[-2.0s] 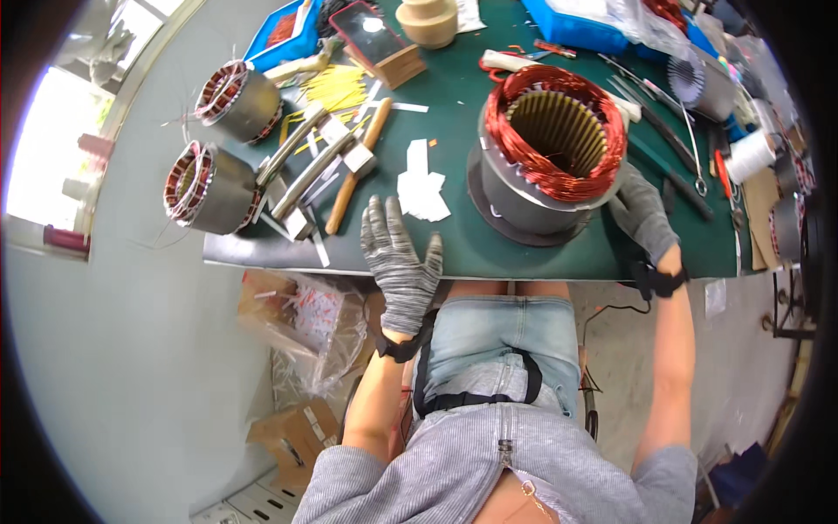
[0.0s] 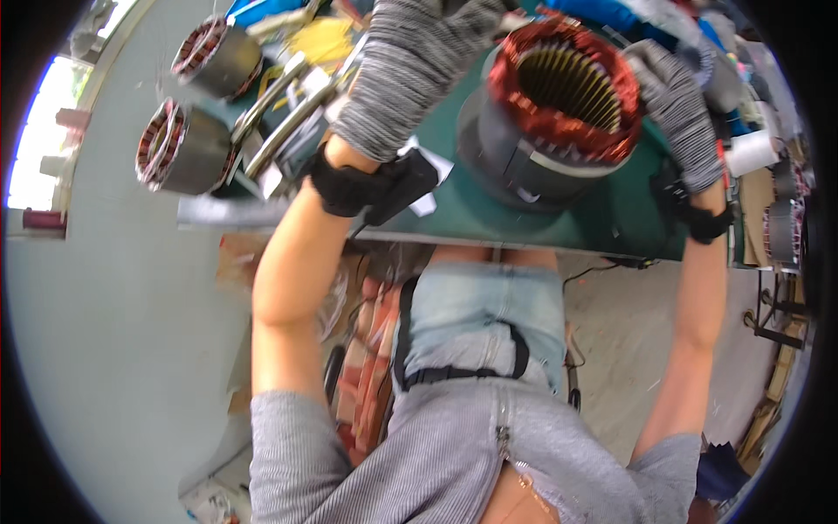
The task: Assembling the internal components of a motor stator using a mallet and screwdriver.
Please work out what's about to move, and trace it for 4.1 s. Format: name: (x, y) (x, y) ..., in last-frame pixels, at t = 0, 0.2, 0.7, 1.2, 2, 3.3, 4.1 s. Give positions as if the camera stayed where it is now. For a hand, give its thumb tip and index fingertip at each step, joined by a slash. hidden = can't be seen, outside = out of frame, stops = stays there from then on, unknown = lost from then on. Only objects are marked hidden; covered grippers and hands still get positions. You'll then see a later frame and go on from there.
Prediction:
large stator with red copper windings: (553, 118) (594, 127) (601, 117) (602, 118) (600, 121) (596, 120) (578, 112)
white insulation paper piece 2: hidden hidden hidden hidden hidden (563, 28) (469, 115)
left hand: (522, 13)/(522, 1) (573, 24)/(586, 16) (600, 38)/(616, 40) (599, 39)/(612, 48) (604, 33)/(606, 31) (566, 8)/(576, 3) (427, 73)/(502, 67)
right hand: (681, 100)/(674, 75) (661, 88)/(656, 84) (655, 65)/(650, 63) (645, 62)/(640, 55) (637, 49)/(620, 34) (644, 59)/(632, 49) (621, 45)/(598, 29)

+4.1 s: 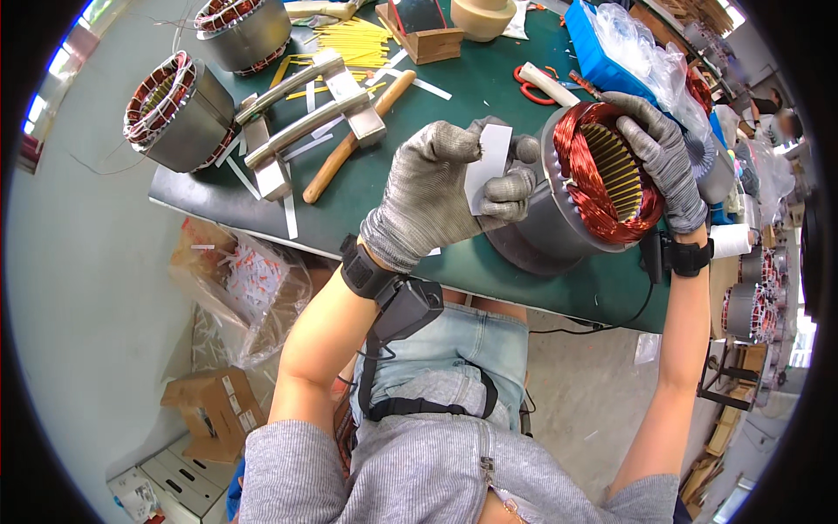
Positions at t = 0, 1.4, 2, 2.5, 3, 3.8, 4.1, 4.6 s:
large stator with red copper windings: (583, 183) (566, 190) (553, 185) (551, 184) (576, 187) (573, 186) (570, 187) (578, 187)
white insulation paper piece 2: (487, 168) hidden hidden (551, 117) (564, 124) (561, 124) (558, 129) hidden
left hand: (458, 117)/(528, 129) (557, 104)/(551, 103) (551, 96)/(540, 101) (538, 102)/(535, 106) (557, 100)/(555, 93) (555, 103)/(555, 91) (562, 89)/(556, 81) (381, 217)/(401, 189)
right hand: (623, 123)/(605, 103) (600, 120)/(588, 103) (571, 91)/(561, 93) (580, 110)/(563, 88) (592, 105)/(579, 84) (596, 104)/(589, 93) (611, 114)/(598, 103) (492, 292)/(491, 263)

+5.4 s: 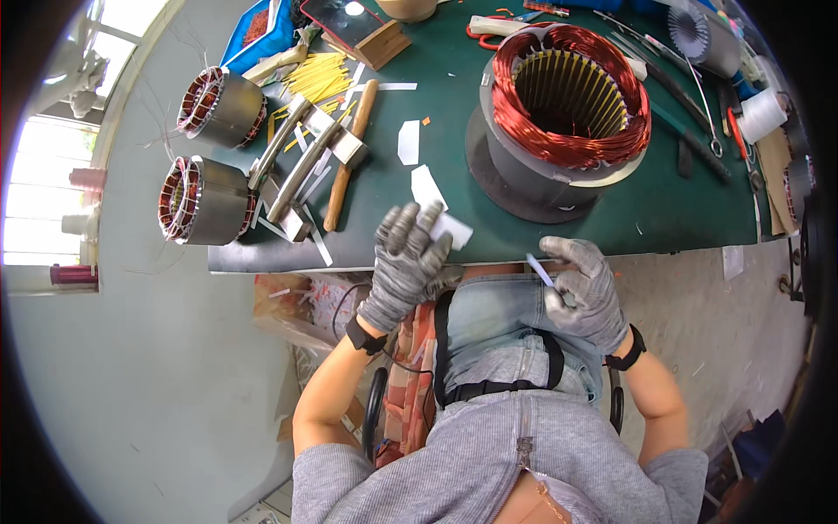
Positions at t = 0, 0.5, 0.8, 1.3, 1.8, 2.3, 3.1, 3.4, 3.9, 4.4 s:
white insulation paper piece 3: (540, 270) (605, 253) (617, 230) (659, 148) hidden hidden (601, 39) (587, 31) hidden hidden
left hand: (458, 271)/(454, 235) (426, 216)/(418, 213) (478, 128)/(493, 117) (551, 108)/(579, 59) (532, 44)/(558, 18) (544, 21)/(566, 9) (560, 26)/(580, 28) (568, 18)/(589, 25) (572, 20)/(582, 27) (569, 26)/(578, 21)
right hand: (557, 291)/(567, 288) (604, 275)/(612, 256) (629, 224)/(626, 206) (672, 138)/(666, 134) (632, 57)/(632, 62) (624, 52)/(617, 49) (620, 45)/(615, 42) (613, 41)/(604, 32) (614, 41)/(606, 37) (601, 40)/(590, 34)

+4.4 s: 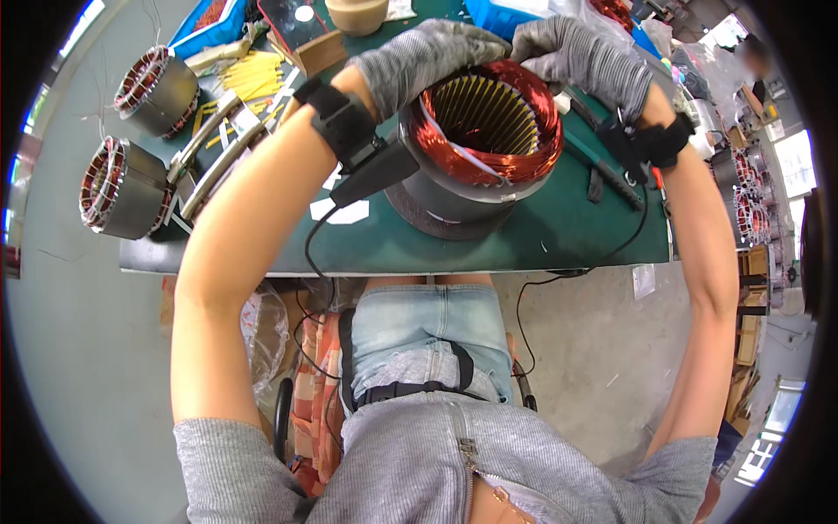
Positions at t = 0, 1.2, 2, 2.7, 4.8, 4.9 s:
large stator with red copper windings: (479, 144) (486, 140) (442, 151) (449, 153) (432, 145) (482, 152)
left hand: (497, 60)/(507, 56) (387, 139)/(389, 140) (408, 74)/(407, 76) (423, 58)/(426, 58) (336, 98)/(359, 76) (342, 124)/(355, 93)
right hand: (525, 75)/(516, 69) (485, 69)/(458, 60) (449, 65)/(430, 52) (470, 72)/(449, 53) (454, 71)/(440, 46) (484, 84)/(473, 53)

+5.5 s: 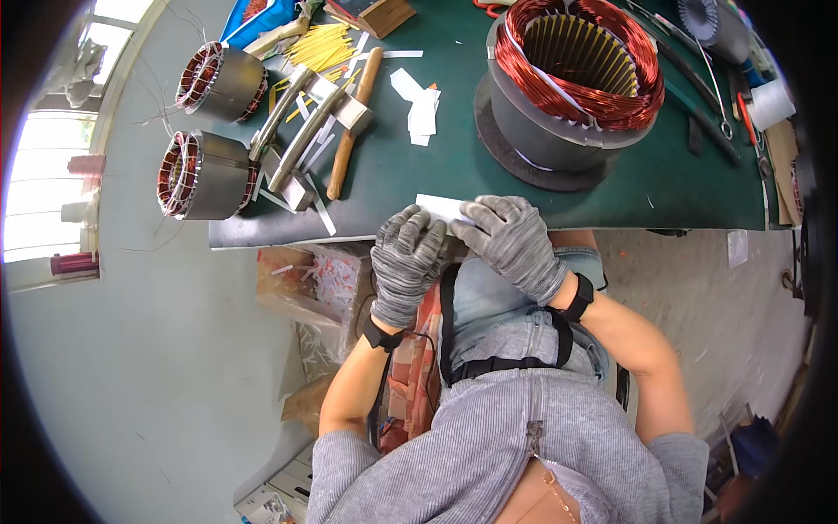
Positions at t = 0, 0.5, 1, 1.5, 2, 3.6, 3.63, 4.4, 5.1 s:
large stator with red copper windings: (571, 89) (571, 89) (571, 89) (566, 82) (573, 91) (576, 94) (577, 94) (569, 91) (549, 95)
white insulation paper piece 5: (445, 210) (624, 248) (661, 188) (666, 117) (660, 53) hidden hidden hidden hidden
white insulation paper piece 6: hidden hidden (597, 59) outside outside hidden hidden outside (439, 66)
left hand: (440, 240)/(441, 223) (423, 144)/(430, 123) (580, 80)/(573, 30) (553, 3)/outside (535, 10)/outside outside outside outside (430, 57)/(426, 56)
right hand: (479, 243)/(468, 227) (635, 257)/(643, 262) (667, 170)/(662, 161) (635, 21)/(629, 21) (632, 21)/(622, 23) (613, 9)/(602, 11) (613, 10)/(602, 10) (600, 2)/outside (546, 3)/outside

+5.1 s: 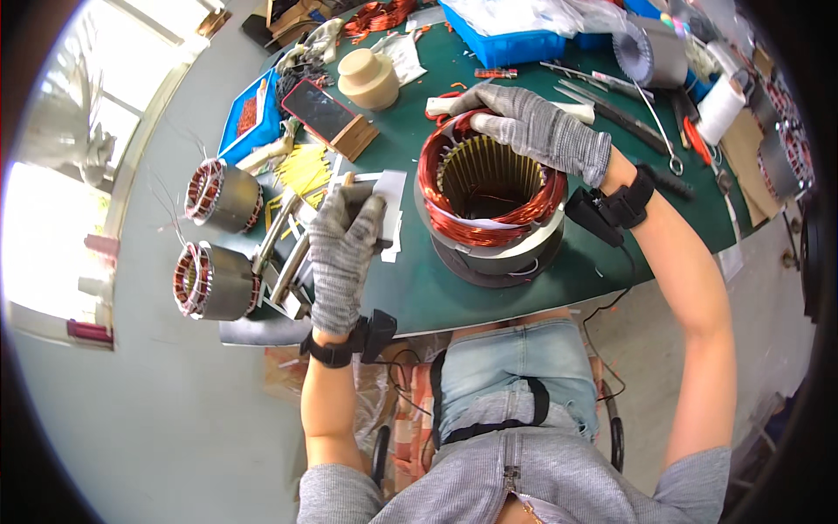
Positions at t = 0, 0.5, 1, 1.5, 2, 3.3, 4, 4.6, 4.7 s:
large stator with red copper windings: (492, 196) (482, 198) (474, 198) (473, 198) (472, 200) (460, 195) (470, 195) (474, 198) (479, 192)
left hand: (378, 199)/(378, 193) (397, 170)/(406, 175) (381, 171)/(386, 165) (381, 164)/(382, 163) (377, 159)/(380, 156) (408, 129)/(416, 120) (400, 136)/(401, 127) (413, 133)/(419, 123) (404, 134)/(414, 124)
right hand: (470, 120)/(457, 116) (470, 121)/(457, 116) (471, 122)/(469, 108) (467, 124)/(469, 109) (465, 128)/(471, 109) (467, 117)/(453, 112) (452, 122)/(436, 121) (452, 114)/(438, 116) (449, 111)/(436, 114)

